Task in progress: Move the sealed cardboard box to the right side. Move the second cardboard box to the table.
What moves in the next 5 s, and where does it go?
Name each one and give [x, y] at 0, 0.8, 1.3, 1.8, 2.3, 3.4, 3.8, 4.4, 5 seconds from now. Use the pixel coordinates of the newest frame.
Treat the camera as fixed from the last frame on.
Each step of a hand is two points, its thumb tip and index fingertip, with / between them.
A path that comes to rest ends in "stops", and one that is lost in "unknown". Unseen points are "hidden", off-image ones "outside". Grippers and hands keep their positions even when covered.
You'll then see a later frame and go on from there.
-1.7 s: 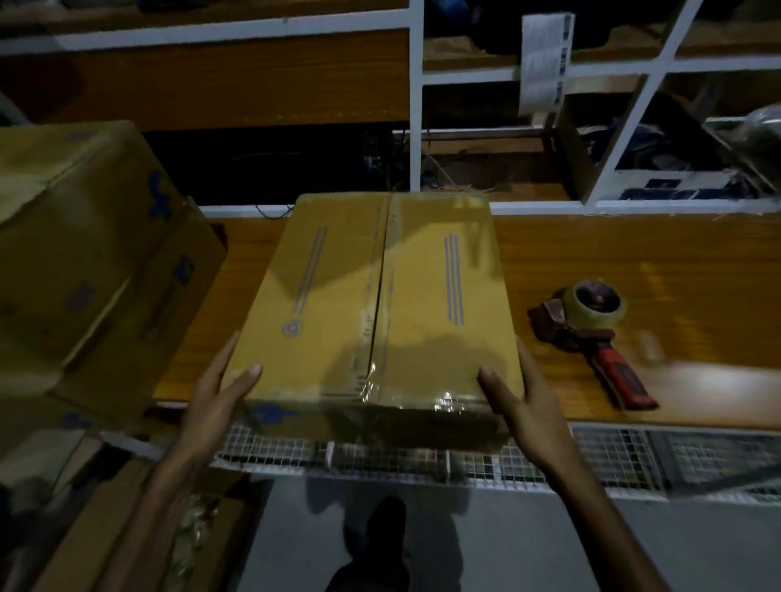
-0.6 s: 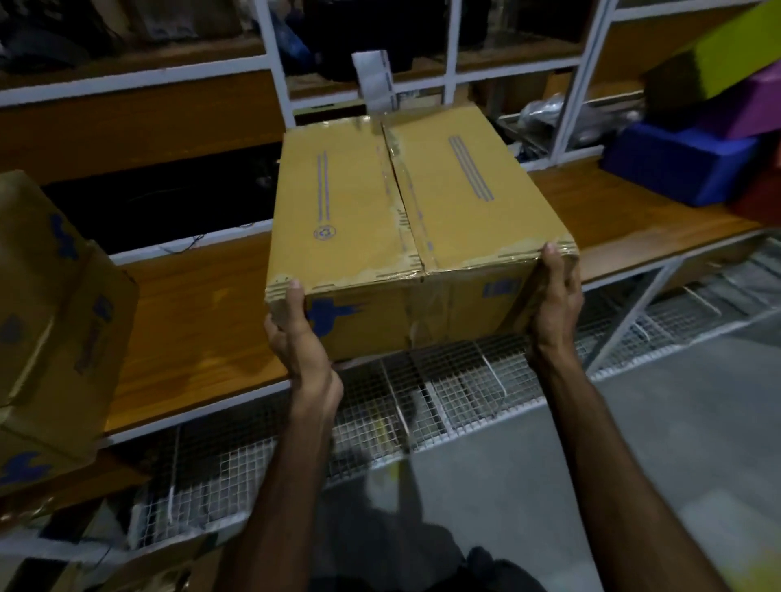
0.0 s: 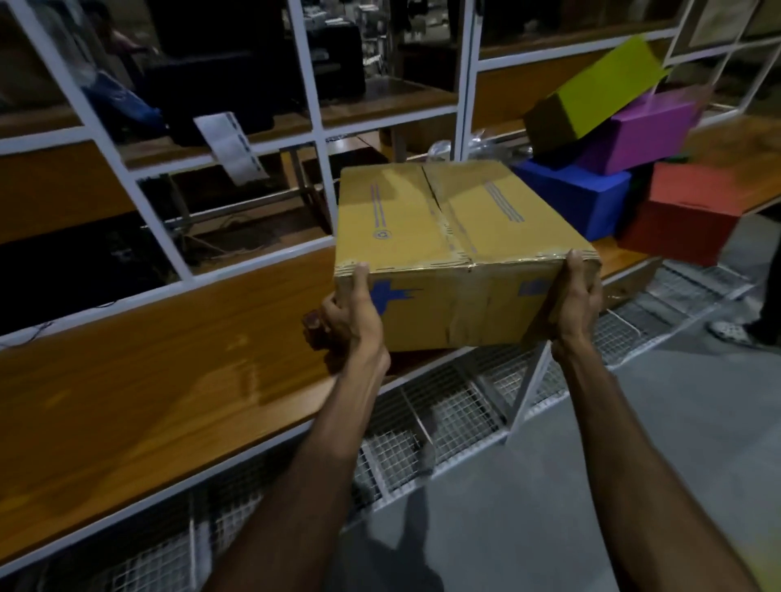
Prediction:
cardboard box with striped top: [461, 254] [468, 249] [460, 242] [445, 237] stops
cardboard box with worn seam: outside outside outside outside outside outside outside outside [86, 430]
left hand: [362, 268]/[347, 292] [451, 261]/[420, 282] [457, 293]/[425, 291] [301, 444]/[294, 429] outside outside unknown
right hand: [577, 251]/[583, 262] [561, 229]/[582, 236] [548, 243]/[559, 253] [389, 375]/[386, 375] outside outside outside [66, 390]/[94, 386] [235, 392]/[253, 380]

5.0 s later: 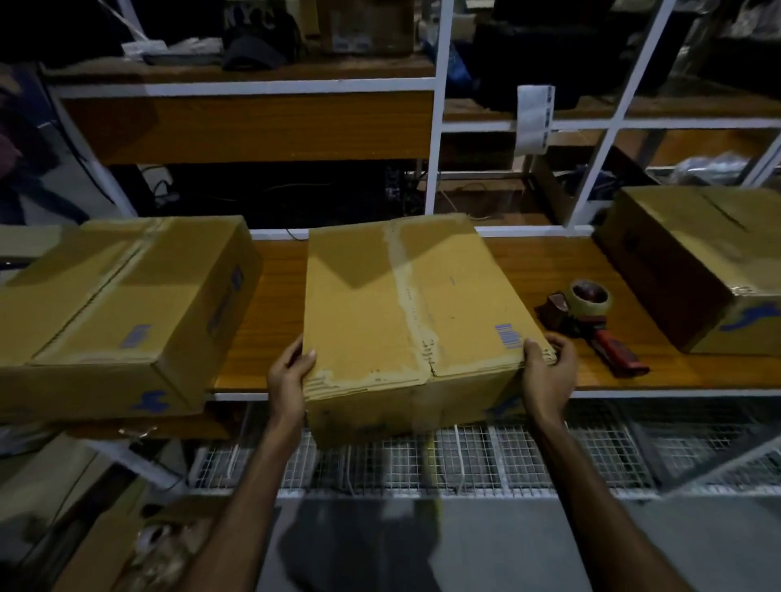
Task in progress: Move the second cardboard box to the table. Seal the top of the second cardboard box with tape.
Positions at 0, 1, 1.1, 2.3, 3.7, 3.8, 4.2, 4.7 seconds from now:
cardboard box with worn seam: [415, 323] [401, 296] [397, 290] [409, 290] [453, 301] [460, 296] stops
red tape dispenser: [588, 320] [588, 320] [588, 320] [578, 306] [478, 202] [462, 204] [426, 198] [423, 194]
left hand: [315, 356]/[308, 340] [301, 272]/[275, 258] [303, 279]/[276, 267] [384, 271]/[359, 253] [423, 264]/[398, 264] [418, 240]/[415, 261] [381, 221]/[397, 248] [368, 246]/[389, 245]
right hand: [532, 340]/[544, 336] [426, 342]/[446, 318] [449, 326]/[460, 305] [581, 328]/[591, 305] [489, 240]/[485, 218] [475, 244]/[470, 222] [433, 241]/[429, 220] [422, 238]/[419, 215]

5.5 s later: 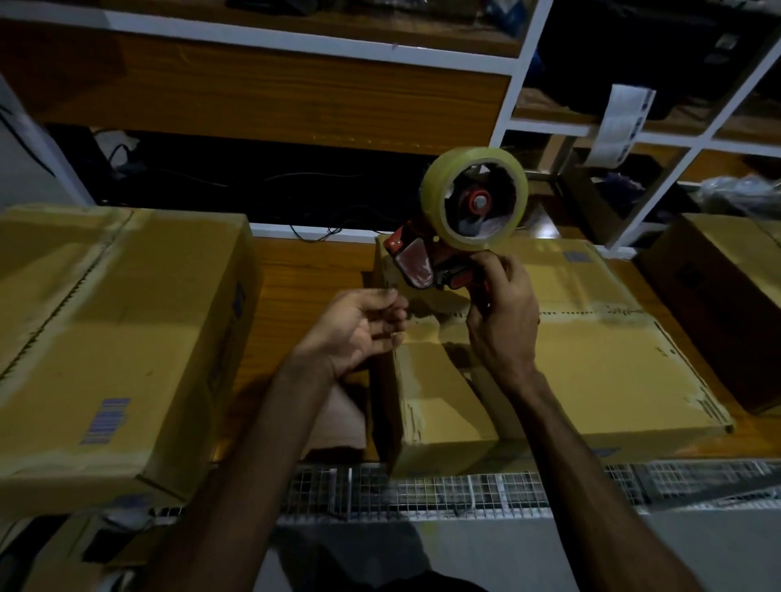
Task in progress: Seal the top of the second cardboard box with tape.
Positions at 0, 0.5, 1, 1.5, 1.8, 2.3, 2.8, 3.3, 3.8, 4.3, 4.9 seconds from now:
cardboard box with worn seam: [543, 354] [543, 354] [543, 354] [543, 354] [543, 354] [554, 352] [556, 358] [547, 358] [552, 354] [516, 350] [501, 338]
red tape dispenser: [464, 226] [462, 222] [459, 251] [457, 257] [458, 259] [446, 274] [490, 272] [625, 267] [692, 270] [706, 274] [698, 280]
left hand: [396, 295]/[403, 304] [353, 302]/[356, 315] [370, 319]/[371, 334] [379, 321]/[381, 333] [383, 334]/[382, 347] [402, 329]/[393, 302] [401, 332]/[401, 307] [395, 335]/[403, 305] [421, 342]/[421, 318] [709, 344]/[607, 297] [658, 346]/[601, 296]
right hand: [480, 291]/[473, 254] [493, 274]/[486, 247] [475, 291]/[484, 274] [470, 301]/[479, 276] [473, 302]/[479, 276] [484, 301]/[473, 275] [500, 292]/[485, 267] [627, 297]/[625, 267] [685, 305]/[684, 285] [692, 312]/[687, 297] [683, 318]/[682, 302]

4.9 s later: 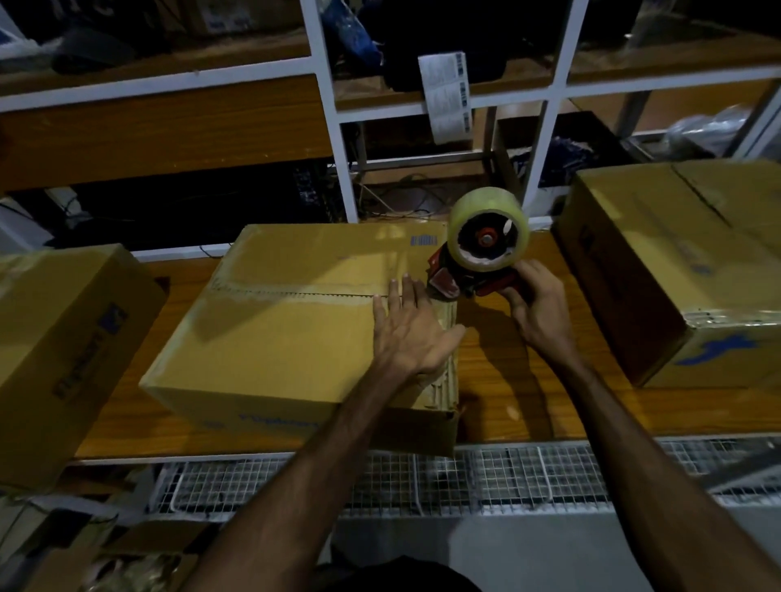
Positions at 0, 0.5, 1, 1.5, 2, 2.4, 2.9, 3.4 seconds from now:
cardboard box with worn seam: [317, 330] [293, 317] [286, 312] [284, 308] [283, 309] [285, 307] [287, 301] [293, 297]
red tape dispenser: [482, 247] [508, 256] [517, 280] [454, 310] [487, 311] [507, 297] [491, 298] [494, 306]
left hand: [463, 322]/[416, 276] [425, 319]/[390, 272] [401, 318]/[378, 270] [401, 319]/[377, 270] [402, 317]/[377, 270] [402, 320]/[378, 271] [402, 320]/[379, 270] [405, 311]/[379, 270]
right hand: [504, 288]/[499, 271] [533, 300]/[530, 267] [560, 323]/[548, 287] [494, 341]/[485, 309] [516, 351]/[514, 318] [511, 327]/[519, 308] [495, 333]/[501, 315] [398, 304]/[415, 288]

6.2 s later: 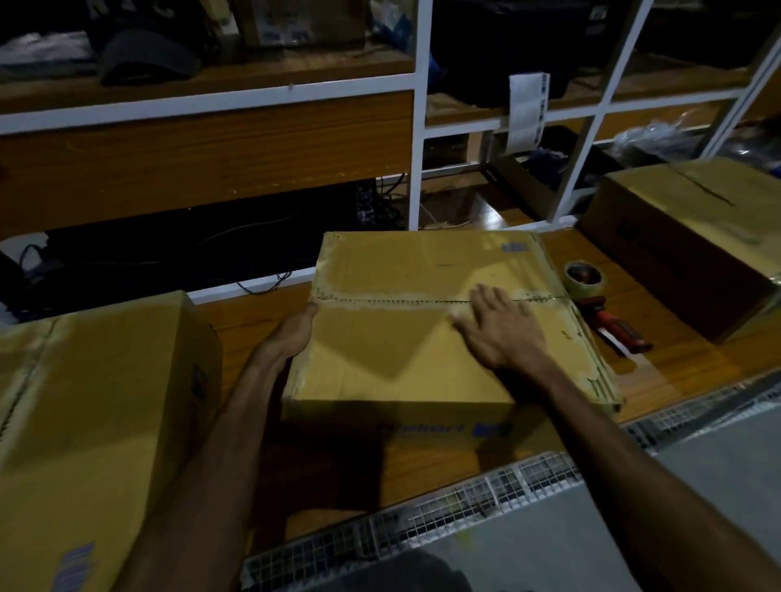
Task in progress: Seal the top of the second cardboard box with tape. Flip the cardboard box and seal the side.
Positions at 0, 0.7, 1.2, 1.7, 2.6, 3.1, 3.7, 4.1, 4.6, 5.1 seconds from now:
cardboard box with worn seam: [439, 336] [447, 339] [433, 345] [448, 350] [470, 348] [459, 335] stops
red tape dispenser: [593, 303] [593, 303] [593, 303] [593, 303] [589, 298] [585, 283] [582, 266] [607, 236] [591, 217] [553, 212]
right hand: [454, 310]/[475, 286] [549, 307]/[551, 314] [528, 250]/[534, 246] [570, 293]/[557, 290] [622, 344]/[616, 326] unknown

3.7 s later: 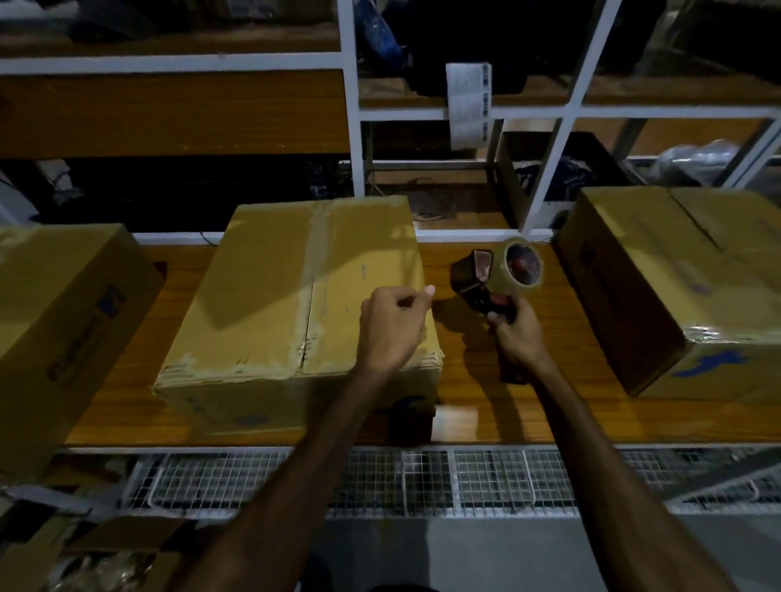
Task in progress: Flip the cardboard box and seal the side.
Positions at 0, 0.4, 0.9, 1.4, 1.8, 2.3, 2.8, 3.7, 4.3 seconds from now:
red tape dispenser: [500, 278] [492, 245] [445, 218] [385, 203] [284, 256] [275, 260] [278, 287] [304, 310] [286, 308]
left hand: [430, 288]/[431, 312] [427, 249]/[435, 294] [351, 290]/[374, 286] [280, 286]/[288, 300] [182, 327]/[183, 340] [111, 373]/[92, 392] [156, 389]/[141, 417] [181, 405]/[152, 363] [181, 389]/[183, 372]
right hand: [492, 313]/[496, 292] [475, 299]/[473, 278] [418, 281]/[410, 254] [350, 278]/[341, 250] [268, 322]/[261, 301] [258, 326]/[246, 304] [264, 348]/[244, 334] [290, 370]/[278, 359] [290, 370]/[275, 341]

